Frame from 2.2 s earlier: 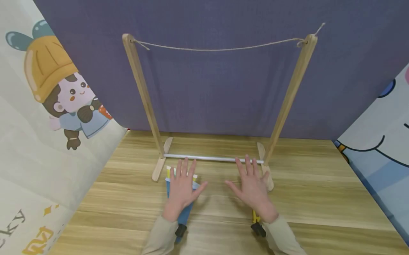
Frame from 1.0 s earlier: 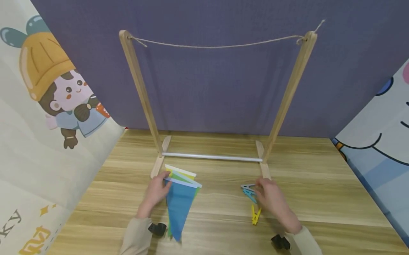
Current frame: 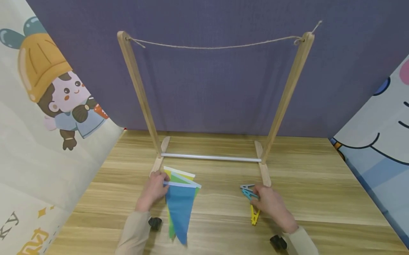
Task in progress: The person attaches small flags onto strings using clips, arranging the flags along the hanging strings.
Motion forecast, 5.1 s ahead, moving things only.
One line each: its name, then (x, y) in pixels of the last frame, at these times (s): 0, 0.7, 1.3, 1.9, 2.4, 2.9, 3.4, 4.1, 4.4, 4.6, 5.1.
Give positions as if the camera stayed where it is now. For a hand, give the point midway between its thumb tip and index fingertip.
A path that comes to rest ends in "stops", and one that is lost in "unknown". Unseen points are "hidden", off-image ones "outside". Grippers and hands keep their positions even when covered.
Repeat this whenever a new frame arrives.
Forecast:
blue triangular flag: (181, 206) (184, 202) (187, 202) (191, 198) (201, 189) (212, 178) (219, 165) (229, 156) (233, 149) (237, 146) (243, 139)
light blue clothespin: (250, 194) (251, 193) (252, 185) (255, 174) (257, 165) (261, 158) (264, 150) (271, 139) (274, 134) (276, 132) (280, 124)
left hand: (169, 186) (168, 186) (173, 183) (177, 181) (186, 173) (195, 160) (204, 149) (214, 138) (218, 132) (221, 129) (228, 121)
right hand: (255, 202) (258, 201) (258, 188) (261, 177) (265, 168) (269, 161) (273, 153) (280, 142) (283, 138) (286, 135) (290, 127)

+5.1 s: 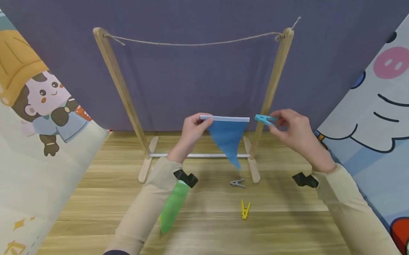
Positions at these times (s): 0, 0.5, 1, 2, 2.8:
blue triangular flag: (229, 136) (235, 125) (240, 113) (250, 83) (254, 70)
light blue clothespin: (265, 120) (269, 111) (273, 103) (282, 72) (284, 30)
left hand: (214, 118) (219, 107) (222, 94) (229, 62) (232, 49)
right hand: (274, 122) (278, 113) (283, 103) (294, 73) (295, 22)

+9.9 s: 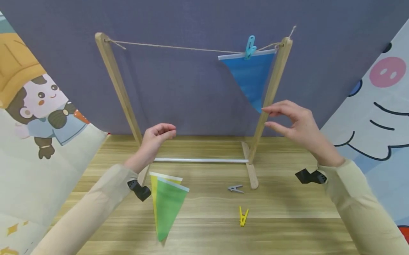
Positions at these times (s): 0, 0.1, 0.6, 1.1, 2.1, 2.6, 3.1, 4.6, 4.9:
green triangular flag: (169, 203) (169, 203) (169, 203) (169, 203) (169, 203) (170, 202) (171, 202) (180, 203) (180, 200)
yellow clothespin: (243, 217) (243, 217) (243, 217) (243, 217) (243, 217) (243, 217) (243, 217) (242, 213) (241, 208)
left hand: (177, 130) (175, 133) (172, 144) (169, 156) (161, 177) (160, 181) (158, 181) (162, 184) (163, 180)
right hand: (269, 119) (267, 122) (262, 140) (257, 158) (246, 191) (245, 206) (245, 213) (247, 214) (247, 210)

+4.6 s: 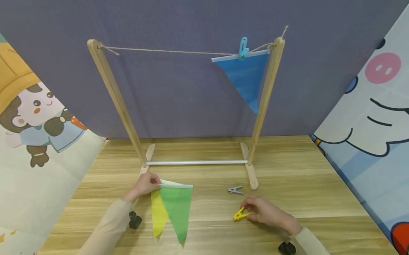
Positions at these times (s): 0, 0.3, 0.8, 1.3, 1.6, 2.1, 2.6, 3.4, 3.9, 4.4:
green triangular flag: (178, 206) (179, 204) (178, 199) (181, 193) (184, 191) (187, 184) (188, 176) (192, 161) (192, 154) (193, 145)
yellow clothespin: (242, 215) (240, 210) (241, 200) (240, 190) (240, 184) (237, 174) (238, 162) (240, 147) (240, 137) (238, 132)
left hand: (161, 188) (162, 183) (162, 177) (165, 174) (167, 172) (169, 166) (170, 159) (172, 142) (172, 135) (171, 126)
right hand: (246, 216) (247, 212) (247, 202) (247, 191) (247, 186) (244, 176) (245, 164) (248, 148) (249, 139) (247, 132)

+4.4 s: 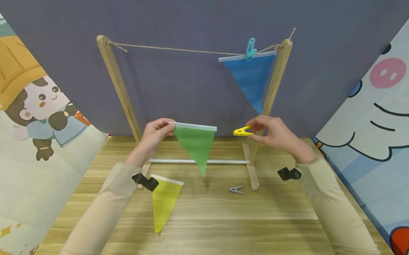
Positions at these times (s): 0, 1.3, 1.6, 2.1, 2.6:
green triangular flag: (198, 144) (198, 124) (199, 120) (200, 113) (202, 98)
yellow clothespin: (243, 132) (238, 110) (237, 105) (233, 94) (231, 80)
left hand: (176, 124) (174, 104) (173, 101) (174, 93) (176, 75)
right hand: (251, 133) (248, 109) (247, 104) (243, 93) (242, 78)

